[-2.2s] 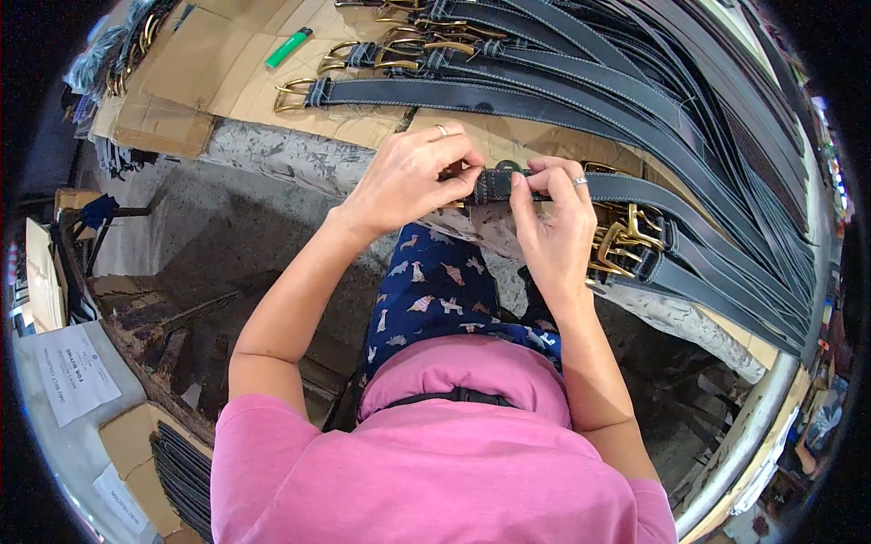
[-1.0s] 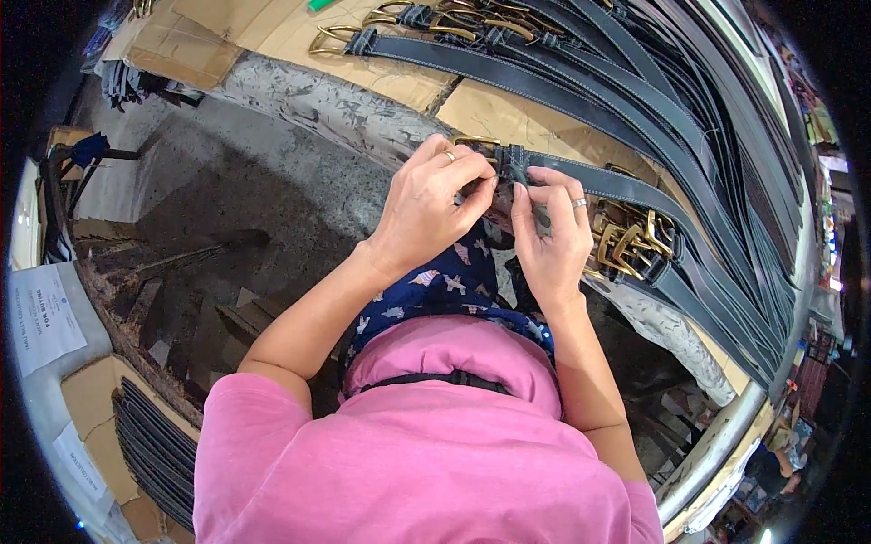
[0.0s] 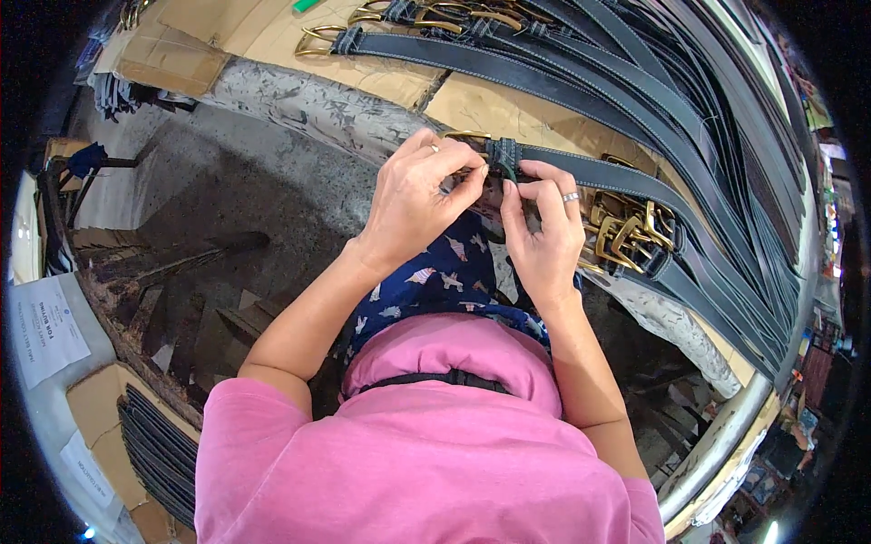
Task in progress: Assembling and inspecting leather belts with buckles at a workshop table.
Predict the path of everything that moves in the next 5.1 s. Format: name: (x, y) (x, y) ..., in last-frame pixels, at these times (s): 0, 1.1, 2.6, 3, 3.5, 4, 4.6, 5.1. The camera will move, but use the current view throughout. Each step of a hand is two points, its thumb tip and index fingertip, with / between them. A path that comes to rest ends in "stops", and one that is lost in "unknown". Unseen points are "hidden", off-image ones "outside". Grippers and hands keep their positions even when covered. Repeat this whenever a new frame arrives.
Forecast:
black leather belt with brass buckle: (606, 175) (638, 185) (630, 178) (616, 177) (617, 175) (630, 178) (677, 189) (637, 155)
small green thread snips: (509, 175) (558, 174) (540, 170) (510, 147) (510, 146) (519, 145) (591, 117) (540, 113)
left hand: (476, 173)/(476, 165) (500, 168)/(506, 155) (485, 147)/(489, 135) (482, 143)/(479, 135) (490, 143)/(483, 133) (462, 128)/(459, 121) (468, 138)/(478, 122) (491, 120)/(485, 96)
right hand: (507, 190)/(524, 194) (563, 185)/(566, 192) (545, 178)/(558, 191) (521, 152)/(536, 164) (519, 147)/(535, 161) (533, 149)/(545, 161) (600, 132)/(601, 142) (552, 118)/(550, 128)

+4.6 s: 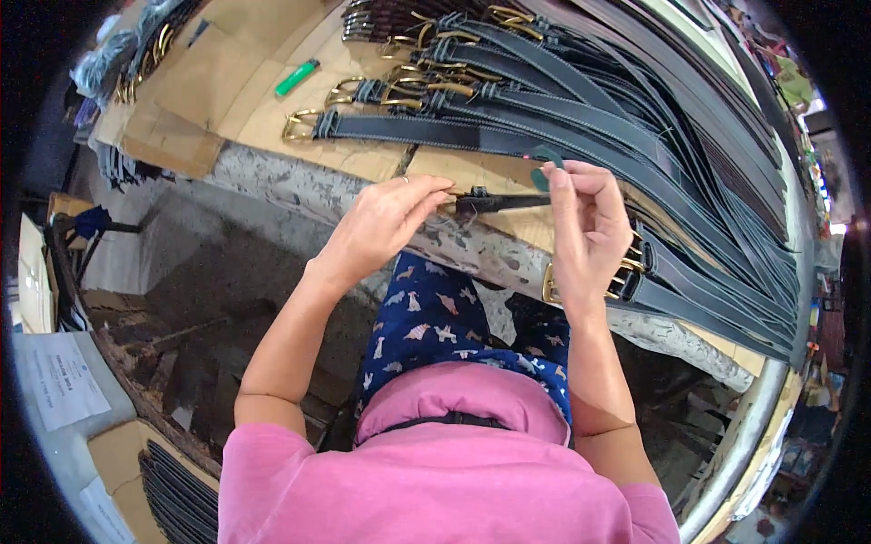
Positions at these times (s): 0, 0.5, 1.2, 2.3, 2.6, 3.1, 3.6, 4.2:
black leather belt with brass buckle: (637, 212) (597, 188) (583, 187) (594, 188) (592, 188) (587, 188) (584, 186) (607, 188)
small green thread snips: (543, 166) (502, 168) (471, 178) (493, 176) (489, 178) (482, 189) (476, 202) (517, 179)
left hand: (440, 204)/(447, 187) (460, 182)/(452, 160) (445, 168)/(439, 172) (473, 178)/(455, 178) (473, 177)/(454, 176) (456, 186)/(449, 189) (455, 188)/(449, 190) (479, 207)/(484, 189)
right hand: (552, 179)/(555, 187) (513, 171)/(513, 180) (481, 181)/(496, 186) (507, 180)/(516, 186) (501, 181)/(513, 187) (498, 194)/(510, 198) (484, 203)/(498, 207) (526, 183)/(534, 191)

